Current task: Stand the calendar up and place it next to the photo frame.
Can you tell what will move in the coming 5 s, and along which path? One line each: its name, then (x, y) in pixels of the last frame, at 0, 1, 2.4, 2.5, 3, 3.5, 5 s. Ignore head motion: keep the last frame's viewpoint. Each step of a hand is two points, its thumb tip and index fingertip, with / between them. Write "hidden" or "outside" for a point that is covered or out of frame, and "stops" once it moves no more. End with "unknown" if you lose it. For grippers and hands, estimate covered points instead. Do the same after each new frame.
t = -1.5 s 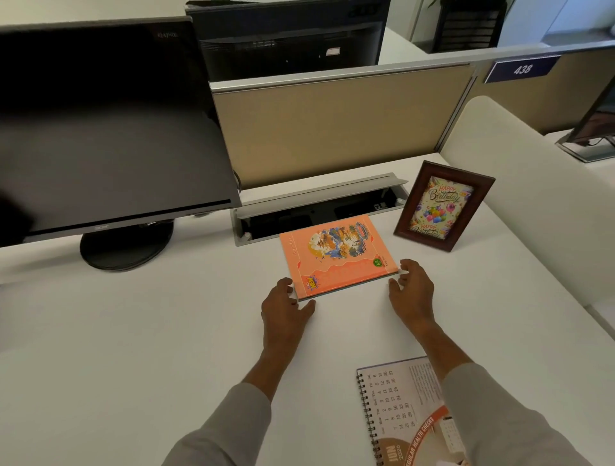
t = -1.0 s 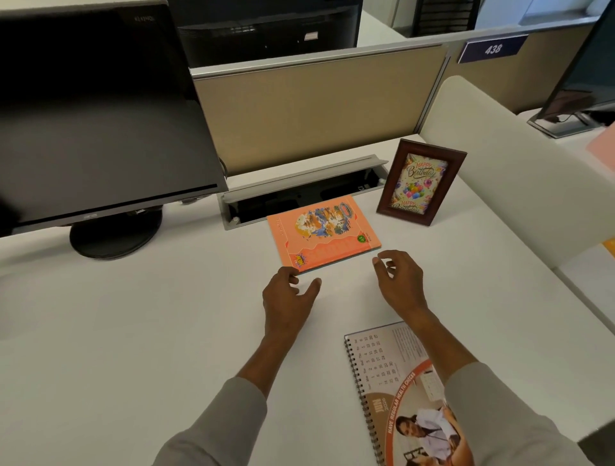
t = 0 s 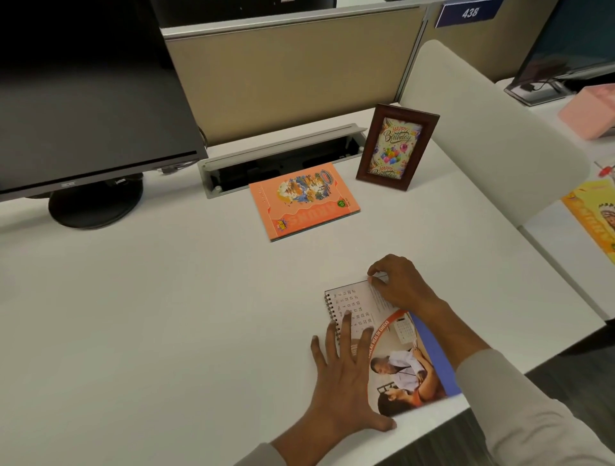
spiral-bound desk calendar: (389, 344) (335, 307) (311, 291) (306, 282) (284, 261) (287, 268) (293, 282)
left hand: (398, 420)/(367, 326) (283, 329)/(258, 275) (244, 289)/(249, 287) (234, 276)/(240, 274) (195, 251)/(212, 240) (202, 289)/(219, 282) (227, 298)/(241, 291)
right hand: (371, 278)/(369, 277) (372, 277)/(372, 266) (350, 257)/(351, 252) (347, 251)/(348, 248) (329, 246)/(327, 238) (358, 245)/(326, 250) (346, 274)/(322, 272)

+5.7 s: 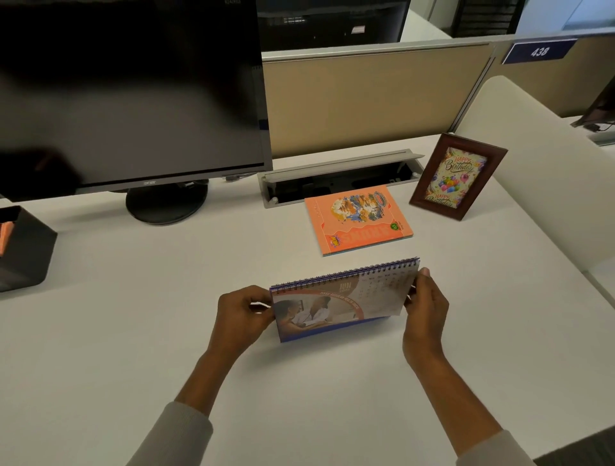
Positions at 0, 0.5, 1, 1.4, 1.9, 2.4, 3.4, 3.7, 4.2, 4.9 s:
spiral-bound desk calendar: (343, 299) (326, 271) (299, 273) (300, 273) (302, 281) (302, 281) (315, 260) stops
left hand: (279, 309)/(281, 299) (305, 346)/(302, 340) (338, 337)/(321, 334) (346, 347)/(322, 327) (246, 259)/(250, 257) (248, 239)/(265, 248) (246, 261)/(264, 261) (249, 268)/(269, 271) (255, 260)/(272, 264) (254, 270)/(273, 268)
right hand: (424, 272)/(399, 275) (358, 190)/(336, 213) (267, 194)/(264, 219) (274, 209)/(261, 222) (360, 295)/(356, 293) (316, 363)/(325, 336) (360, 276)/(360, 251) (353, 285)/(354, 262) (355, 292)/(355, 268) (366, 299)/(355, 269)

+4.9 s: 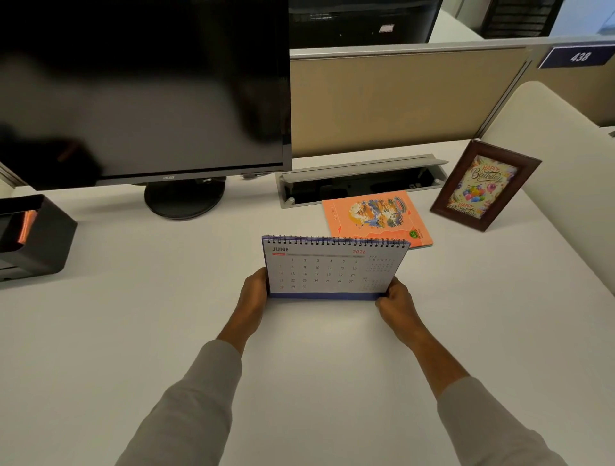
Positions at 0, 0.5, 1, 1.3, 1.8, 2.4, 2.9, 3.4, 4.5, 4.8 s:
spiral-bound desk calendar: (332, 268) (331, 268) (331, 269) (330, 269) (329, 270) (328, 274) (426, 267) (542, 247) (576, 245) (574, 242)
left hand: (268, 272)/(287, 271) (267, 271)/(283, 273) (268, 272)/(283, 275) (269, 271)/(282, 273) (265, 274)/(276, 274) (264, 284)/(277, 283) (353, 264)/(367, 258) (466, 222)/(479, 225) (508, 248)/(495, 230) (516, 263)/(497, 236)
right hand: (381, 308)/(371, 276) (380, 309)/(370, 274) (379, 307)/(371, 274) (378, 306)/(372, 273) (376, 302)/(373, 273) (380, 305)/(371, 275) (462, 294)/(464, 269) (564, 286)/(573, 262) (587, 290)/(606, 281) (589, 286)/(600, 281)

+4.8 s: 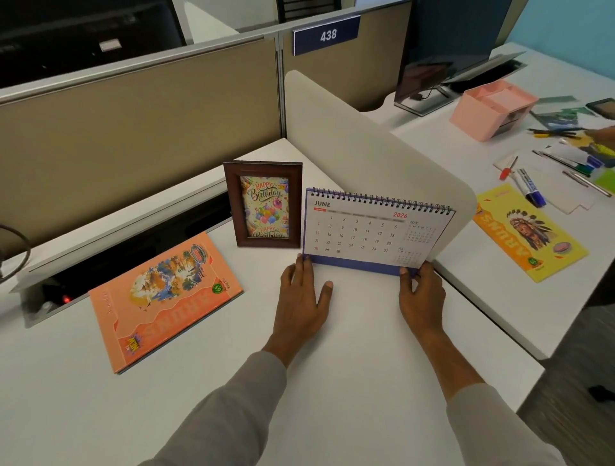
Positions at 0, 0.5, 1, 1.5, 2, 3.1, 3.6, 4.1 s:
spiral-bound desk calendar: (372, 233) (370, 223) (367, 219) (368, 216) (369, 216) stops
left hand: (327, 280)/(306, 253) (329, 276)/(306, 254) (330, 274)/(306, 251) (327, 272)/(308, 252) (254, 229)/(229, 218) (236, 228)/(233, 216) (236, 234)/(233, 222) (235, 235)/(231, 223)
right hand: (403, 270)/(411, 259) (401, 260)/(409, 251) (397, 256)/(406, 248) (398, 256)/(407, 248) (398, 255)/(407, 250) (409, 257)/(413, 255) (405, 256)/(412, 256) (402, 257)/(410, 256)

